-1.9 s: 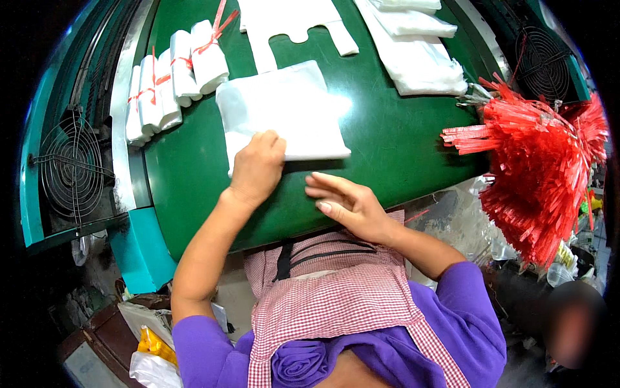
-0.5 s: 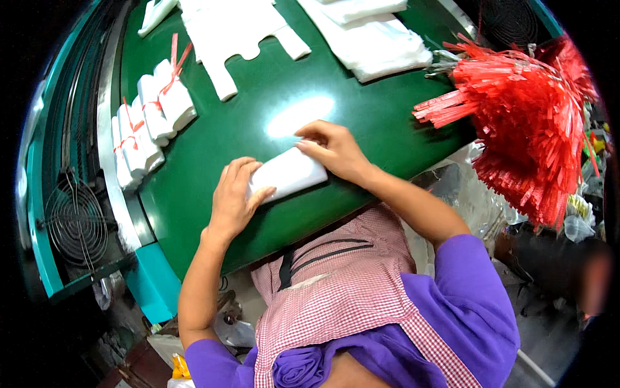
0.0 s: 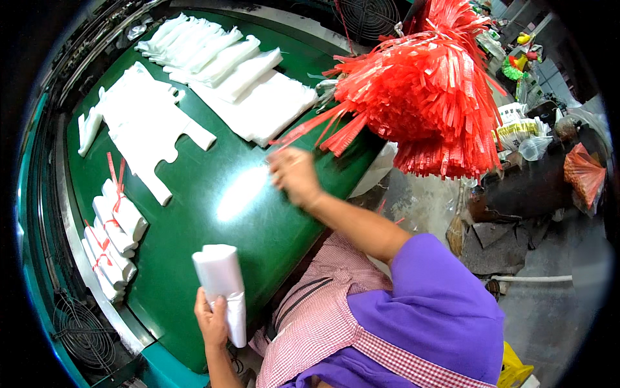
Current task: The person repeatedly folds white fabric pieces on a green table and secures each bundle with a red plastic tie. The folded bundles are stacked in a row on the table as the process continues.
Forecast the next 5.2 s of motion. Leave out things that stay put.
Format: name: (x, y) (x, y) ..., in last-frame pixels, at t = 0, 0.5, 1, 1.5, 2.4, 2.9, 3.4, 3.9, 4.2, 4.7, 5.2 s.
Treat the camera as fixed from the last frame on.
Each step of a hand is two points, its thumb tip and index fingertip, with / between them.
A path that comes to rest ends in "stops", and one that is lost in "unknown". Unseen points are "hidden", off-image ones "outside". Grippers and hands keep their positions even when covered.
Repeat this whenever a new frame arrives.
white plastic bag bundle: (223, 289) (196, 271) (233, 268) (220, 276) (132, 200) (126, 204) stops
white plastic bag bundle: (143, 118) (143, 118) (143, 118) (143, 118) (143, 118) (143, 118) (126, 149) (192, 240) (197, 243) stops
red plastic tie: (305, 128) (166, 256) (206, 253) (247, 260) (133, 192) (126, 197) stops
left hand: (222, 296)/(217, 285) (197, 279)/(193, 267) (220, 256)/(221, 253) (240, 270)/(233, 275) (117, 225)/(109, 217) (125, 243)/(108, 241) (150, 229)/(137, 217) (264, 302)/(243, 271) (253, 319)/(244, 290) (228, 286)/(226, 281) (252, 291)/(252, 275)
right hand: (272, 154)/(269, 161) (266, 297)/(263, 287) (244, 272)/(237, 267) (231, 255)/(227, 254) (130, 200)/(133, 185) (125, 207)/(127, 188) (140, 157)/(141, 150) (223, 249)/(210, 239) (204, 225)/(186, 200) (302, 240)/(283, 247) (254, 260)/(234, 252)

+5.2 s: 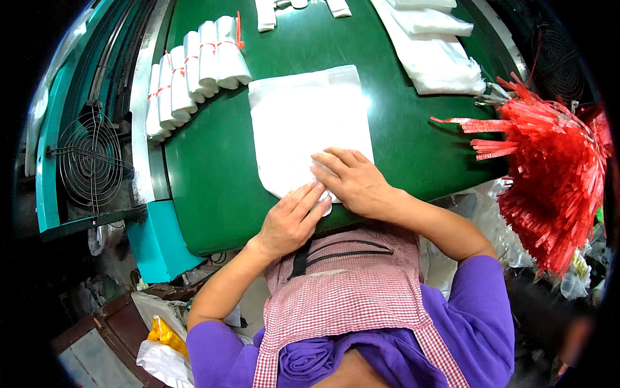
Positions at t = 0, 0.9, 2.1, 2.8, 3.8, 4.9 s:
white plastic bag bundle: (310, 131) (311, 112) (335, 161) (283, 202) (313, 171) (292, 169)
red plastic tie: hidden hidden (462, 123) (381, 145) (295, 147) (284, 150)
left hand: (314, 212)/(327, 198) (298, 158)/(302, 142) (313, 156)/(312, 138) (268, 212)/(282, 191) (312, 161)/(316, 149) (246, 113)/(251, 118)
right hand: (336, 184)/(322, 163) (373, 149)/(351, 136) (350, 136)/(350, 130) (316, 234)/(316, 229) (336, 173)/(325, 169) (319, 155)/(292, 132)

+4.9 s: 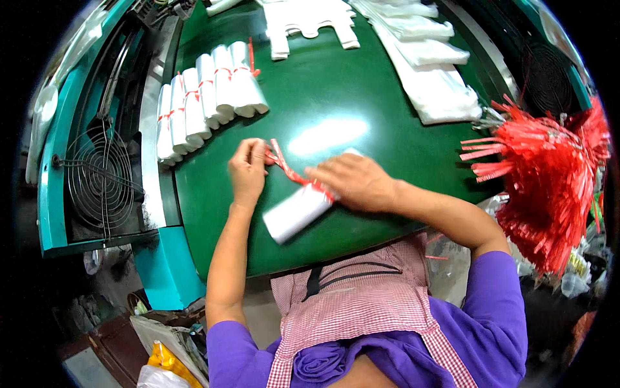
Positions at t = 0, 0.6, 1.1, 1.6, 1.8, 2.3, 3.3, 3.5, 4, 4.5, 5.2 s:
white plastic bag bundle: (310, 199) (257, 72) stops
white plastic bag bundle: (436, 89) (436, 89) (433, 67) (324, 107) (324, 131) (322, 140) (311, 152) (307, 150) (310, 148) (320, 202) (335, 206)
red plastic tie: (302, 180) (260, 65) stops
left hand: (262, 143)/(266, 148) (247, 139)/(253, 143) (267, 146)/(263, 140) (295, 166)/(288, 150) (278, 214)/(266, 185) (266, 216)/(278, 210) (320, 225)/(330, 212) (318, 203)/(324, 190) (311, 200)/(314, 181) (295, 232)/(308, 217) (318, 234)/(329, 213)
right hand: (334, 185)/(311, 163) (324, 116)/(319, 82) (439, 58)/(441, 67) (372, 119)/(369, 96) (390, 233)/(378, 192) (377, 230)/(367, 215) (330, 202)/(329, 189) (331, 180)/(321, 156) (329, 209)/(322, 175) (351, 193)/(334, 172) (358, 232)/(351, 202)

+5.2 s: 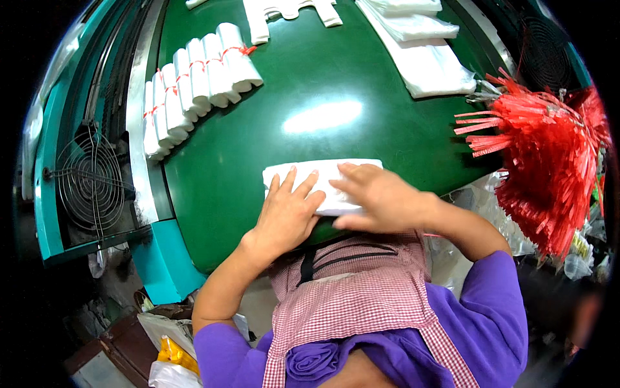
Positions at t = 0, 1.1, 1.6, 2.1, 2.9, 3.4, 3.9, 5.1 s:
white plastic bag bundle: (323, 186) (317, 214) (317, 182) (341, 184) (318, 177) (241, 56) stops
white plastic bag bundle: (428, 66) (428, 66) (428, 66) (428, 66) (428, 66) (428, 66) (435, 60) (320, 124)
red plastic tie: hidden (468, 101) (337, 127) (319, 144) (291, 162) (246, 47) stops
left hand: (308, 216)/(317, 194) (299, 226)/(298, 203) (289, 182)/(297, 169) (298, 168)/(301, 166) (262, 129)/(258, 132) (241, 127)/(241, 128) (243, 128)/(243, 129) (281, 213)/(291, 204)
right hand: (348, 212)/(339, 181) (403, 114)/(397, 115) (338, 226)/(338, 222) (319, 203)/(320, 196) (324, 198)/(306, 175) (249, 79)/(253, 57) (423, 85)/(425, 76) (391, 222)/(371, 188)

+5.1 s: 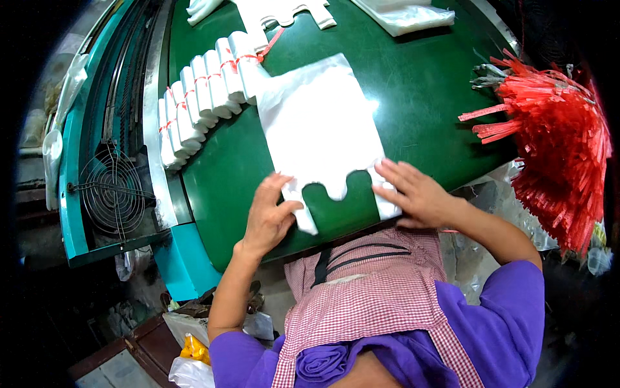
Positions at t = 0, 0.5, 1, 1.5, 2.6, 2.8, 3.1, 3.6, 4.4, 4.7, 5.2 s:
white plastic bag bundle: (320, 126) (314, 127) (310, 132) (315, 129) (329, 183) (331, 183) (341, 179) (300, 201) (341, 190) (339, 192) (329, 182)
red plastic tie: hidden hidden hidden hidden hidden hidden (482, 111) (439, 107) (340, 167) (320, 172) (323, 188)
left hand: (291, 214)/(299, 206) (311, 172)/(313, 156) (311, 175)/(314, 168) (309, 174)/(312, 158) (316, 212)/(324, 188) (293, 189)/(288, 181) (321, 188)/(316, 163) (296, 211)/(297, 194) (325, 191)/(322, 168) (304, 172)/(306, 169) (329, 210)/(327, 204)
right hand: (402, 219)/(377, 186) (344, 165)/(340, 158) (335, 174)/(329, 141) (347, 208)/(338, 182) (358, 211)/(349, 176) (345, 174)/(346, 157) (388, 120)/(392, 109) (374, 139)/(368, 139) (332, 169)/(322, 176) (327, 201)/(326, 190) (330, 186)/(318, 186)

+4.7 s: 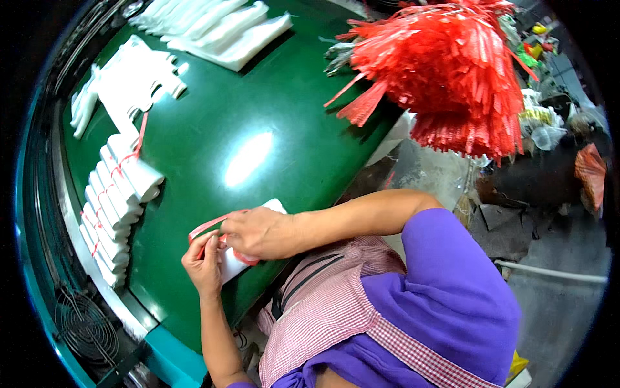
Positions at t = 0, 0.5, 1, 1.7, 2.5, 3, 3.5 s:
white plastic bag bundle: (247, 242) (231, 241) (224, 250) (129, 162) (137, 153) stops
white plastic bag bundle: (131, 78) (131, 78) (131, 78) (127, 88) (214, 192) (227, 189) (226, 188)
red plastic tie: (221, 236) (229, 248) (204, 243) (132, 153) (140, 138) stops
left hand: (215, 239)/(216, 234) (252, 260)/(245, 257) (186, 224)/(186, 227) (170, 171)/(156, 163) (207, 235)/(186, 212) (258, 272)/(257, 255) (261, 233)/(260, 215)
right hand: (244, 254)/(238, 246) (241, 240)/(231, 245) (251, 236)/(218, 228) (159, 96)/(157, 89) (286, 224)/(269, 209) (341, 207)/(317, 212) (277, 213)/(276, 205)

